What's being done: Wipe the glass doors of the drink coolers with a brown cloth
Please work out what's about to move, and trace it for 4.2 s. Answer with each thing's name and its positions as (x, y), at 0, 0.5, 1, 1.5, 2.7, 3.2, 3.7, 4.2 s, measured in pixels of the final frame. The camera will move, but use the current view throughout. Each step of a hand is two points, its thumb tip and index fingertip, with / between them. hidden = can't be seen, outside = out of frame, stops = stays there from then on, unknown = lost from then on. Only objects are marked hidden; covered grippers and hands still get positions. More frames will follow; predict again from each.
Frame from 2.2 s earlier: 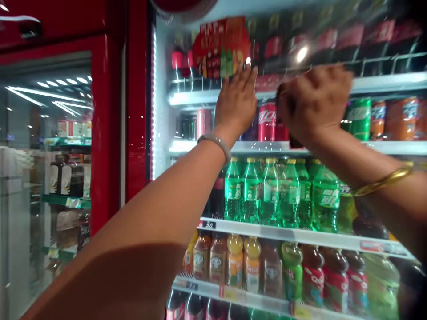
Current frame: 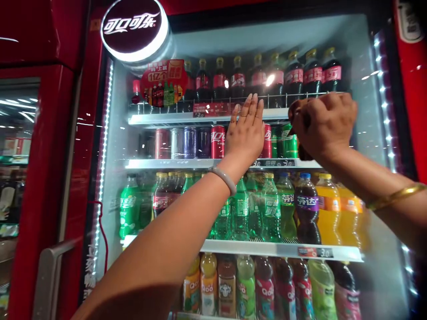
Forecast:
brown cloth: (300, 120) (321, 128) (338, 149) (349, 161) (416, 81) outside (390, 227) (362, 224)
left hand: (259, 124)/(264, 100) (274, 129)/(275, 106) (321, 144)/(326, 120) (337, 167)/(332, 139) (406, 143)/(408, 115) (416, 227)/(413, 196) (370, 232)/(368, 200) (345, 239)/(347, 210)
right hand: (291, 113)/(294, 112) (316, 118)/(321, 118) (338, 137)/(341, 137) (349, 155)/(352, 154) (416, 82)/outside (425, 236)/(425, 225) (387, 218)/(386, 209) (359, 224)/(363, 218)

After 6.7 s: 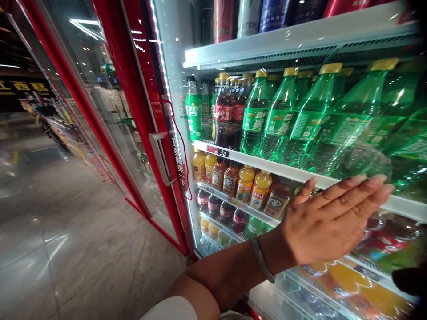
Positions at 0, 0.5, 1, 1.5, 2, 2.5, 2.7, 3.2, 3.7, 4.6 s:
brown cloth: hidden hidden (329, 218) (288, 203) (247, 187) (217, 179) (222, 161) (205, 158) (196, 165) (192, 178)
left hand: (360, 223)/(386, 190) (304, 204)/(321, 180) (270, 187)/(284, 166) (246, 181)/(251, 159) (227, 177)/(232, 156) (208, 170)/(209, 149) (197, 164)/(193, 145) (184, 165)/(178, 148) (177, 171)/(174, 154) (194, 189)/(194, 184)

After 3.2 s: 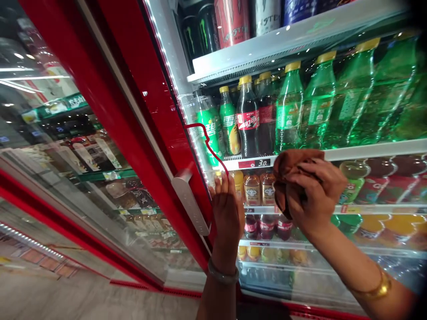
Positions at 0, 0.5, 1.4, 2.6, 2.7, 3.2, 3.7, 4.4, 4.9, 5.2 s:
brown cloth: (288, 173) (263, 188) (249, 206) (263, 224) (253, 214) (276, 212) (308, 219) (331, 211) (355, 205) (360, 220)
left hand: (236, 195)/(231, 177) (228, 207)/(222, 188) (256, 218)/(264, 213) (260, 222)/(259, 213) (259, 218)/(253, 208) (279, 217)/(278, 208) (307, 227)/(318, 220) (340, 222)/(357, 219) (358, 215)/(373, 210) (365, 227)/(382, 228)
right hand: (281, 183)/(281, 180) (258, 202)/(254, 202) (272, 228)/(264, 210) (307, 218)/(311, 202) (305, 217)/(311, 202) (308, 218)/(312, 205) (339, 218)/(344, 202) (351, 212)/(365, 198) (367, 214)/(371, 199) (368, 213)/(380, 198)

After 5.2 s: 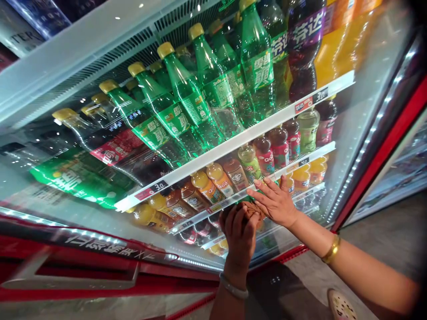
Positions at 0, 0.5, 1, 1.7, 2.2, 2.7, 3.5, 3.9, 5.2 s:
brown cloth: (246, 212) (263, 204) (281, 191) (296, 166) (309, 160) (330, 149) (349, 145) (355, 153) (351, 168)
left hand: (251, 215)/(257, 213) (270, 206)/(277, 203) (290, 195)/(295, 192) (310, 173)/(314, 169) (317, 166)/(321, 163) (338, 156)/(346, 152) (365, 154)/(381, 147) (371, 159)/(384, 152) (364, 175)/(375, 171)
right hand: (255, 199)/(247, 191) (270, 190)/(266, 182) (284, 180)/(283, 171) (304, 164)/(308, 154) (318, 157)/(324, 144) (339, 148)/(357, 127) (355, 144)/(357, 131) (356, 143)/(347, 137) (354, 160)/(367, 143)

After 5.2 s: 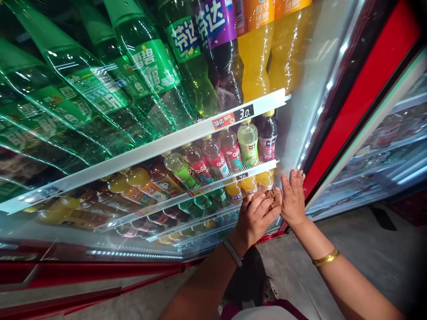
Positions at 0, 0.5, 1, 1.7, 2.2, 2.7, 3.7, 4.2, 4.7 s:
brown cloth: (267, 199) (264, 199) (254, 197) (261, 206) (263, 190) (264, 188) (266, 184) (246, 191) (216, 202)
left hand: (274, 208)/(282, 207) (270, 208)/(277, 206) (256, 208)/(265, 206) (258, 210)/(253, 188) (237, 223)/(241, 201) (227, 228)/(232, 209) (227, 209)/(215, 194) (211, 218)/(201, 202) (185, 225)/(175, 211)
right hand: (277, 189)/(283, 177) (270, 196)/(275, 182) (260, 194)/(267, 177) (276, 218)/(271, 195) (261, 192)/(271, 180) unknown

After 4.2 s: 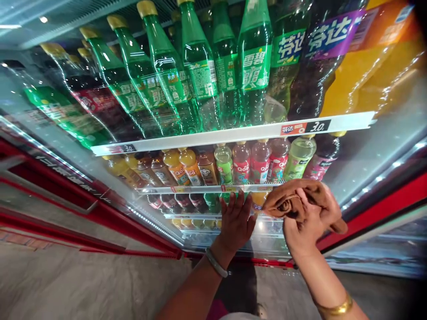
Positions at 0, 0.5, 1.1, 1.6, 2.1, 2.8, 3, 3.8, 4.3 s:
brown cloth: (297, 201) (262, 201) (206, 201) (175, 207) (166, 212) (173, 210) (164, 224) (149, 217) (161, 219)
left hand: (250, 215)/(249, 196) (221, 212)/(218, 196) (188, 214)/(186, 198) (173, 218)/(165, 207) (157, 222)/(149, 206) (159, 224)/(160, 208) (152, 227)/(147, 210) (146, 225)/(137, 211) (152, 227)/(140, 214)
right hand: (286, 208)/(290, 198) (255, 210)/(261, 197) (207, 210)/(196, 202) (182, 214)/(175, 205) (172, 219)/(165, 212) (173, 214)/(174, 204) (167, 223)/(161, 217) (150, 218)/(142, 219) (161, 222)/(155, 224)

